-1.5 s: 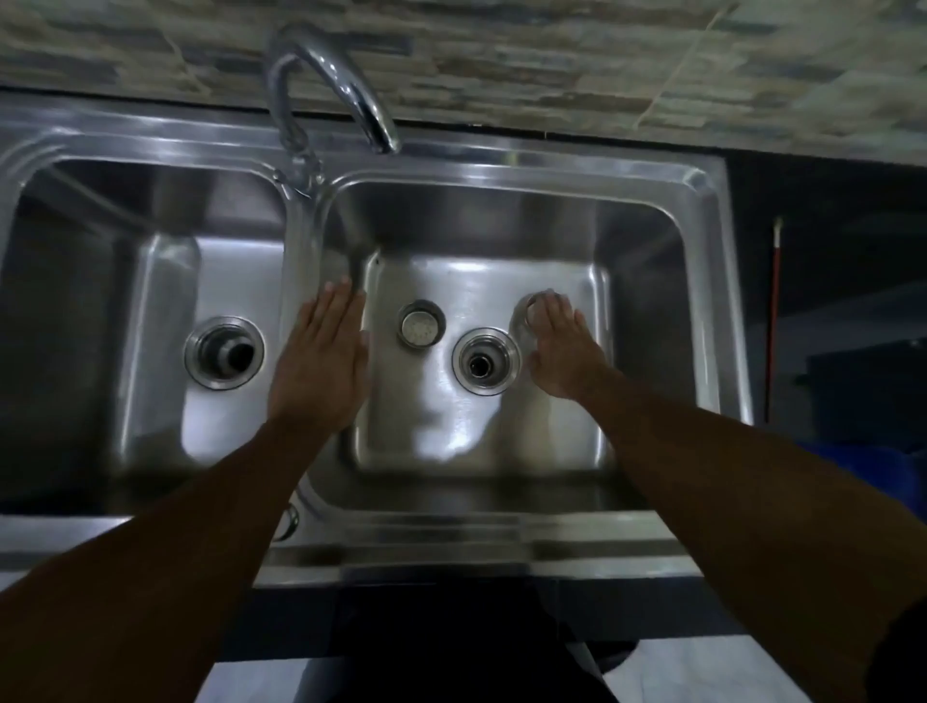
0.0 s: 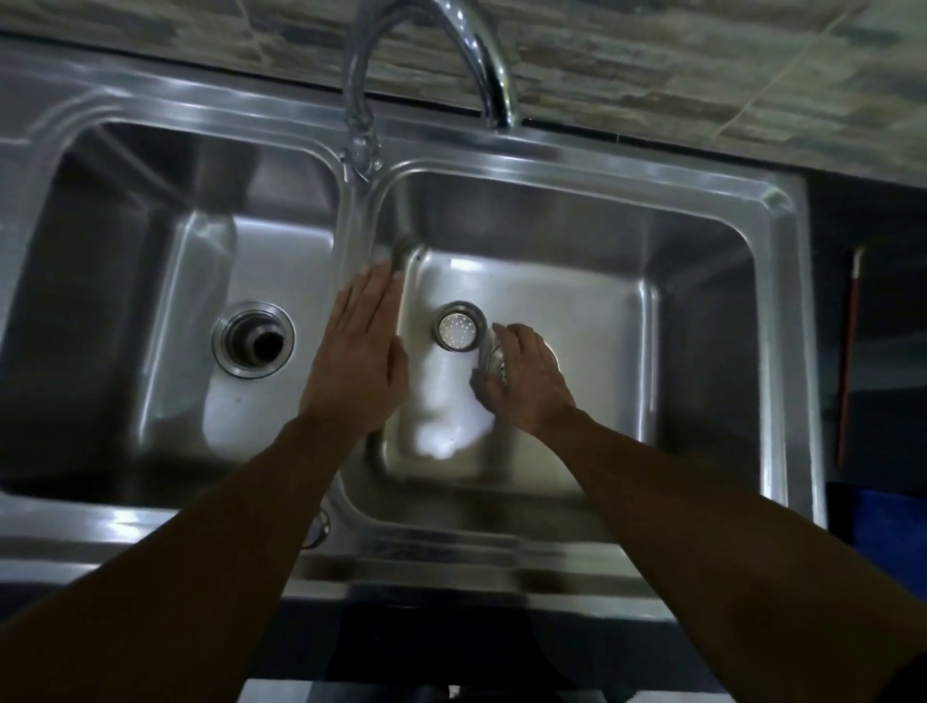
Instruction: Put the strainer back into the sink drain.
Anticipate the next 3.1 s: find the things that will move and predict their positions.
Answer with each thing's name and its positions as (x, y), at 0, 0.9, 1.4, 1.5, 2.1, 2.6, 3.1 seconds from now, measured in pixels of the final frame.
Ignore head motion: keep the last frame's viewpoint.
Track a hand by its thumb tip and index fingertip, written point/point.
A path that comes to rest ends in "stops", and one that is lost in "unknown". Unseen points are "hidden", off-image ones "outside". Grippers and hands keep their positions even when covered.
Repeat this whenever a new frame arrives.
round metal sink strainer: (458, 328) (454, 345) (263, 293) (228, 317) (225, 346) (236, 342) (204, 348)
left hand: (394, 338)/(389, 271) (371, 342)/(358, 275) (99, 349)/(47, 276) (51, 345)/outside outside outside outside
right hand: (482, 374)/(500, 331) (432, 370)/(455, 304) (249, 334)/(264, 222) (217, 358)/(221, 256) (237, 384)/(212, 315) (239, 376)/(232, 308) (213, 356)/(210, 299)

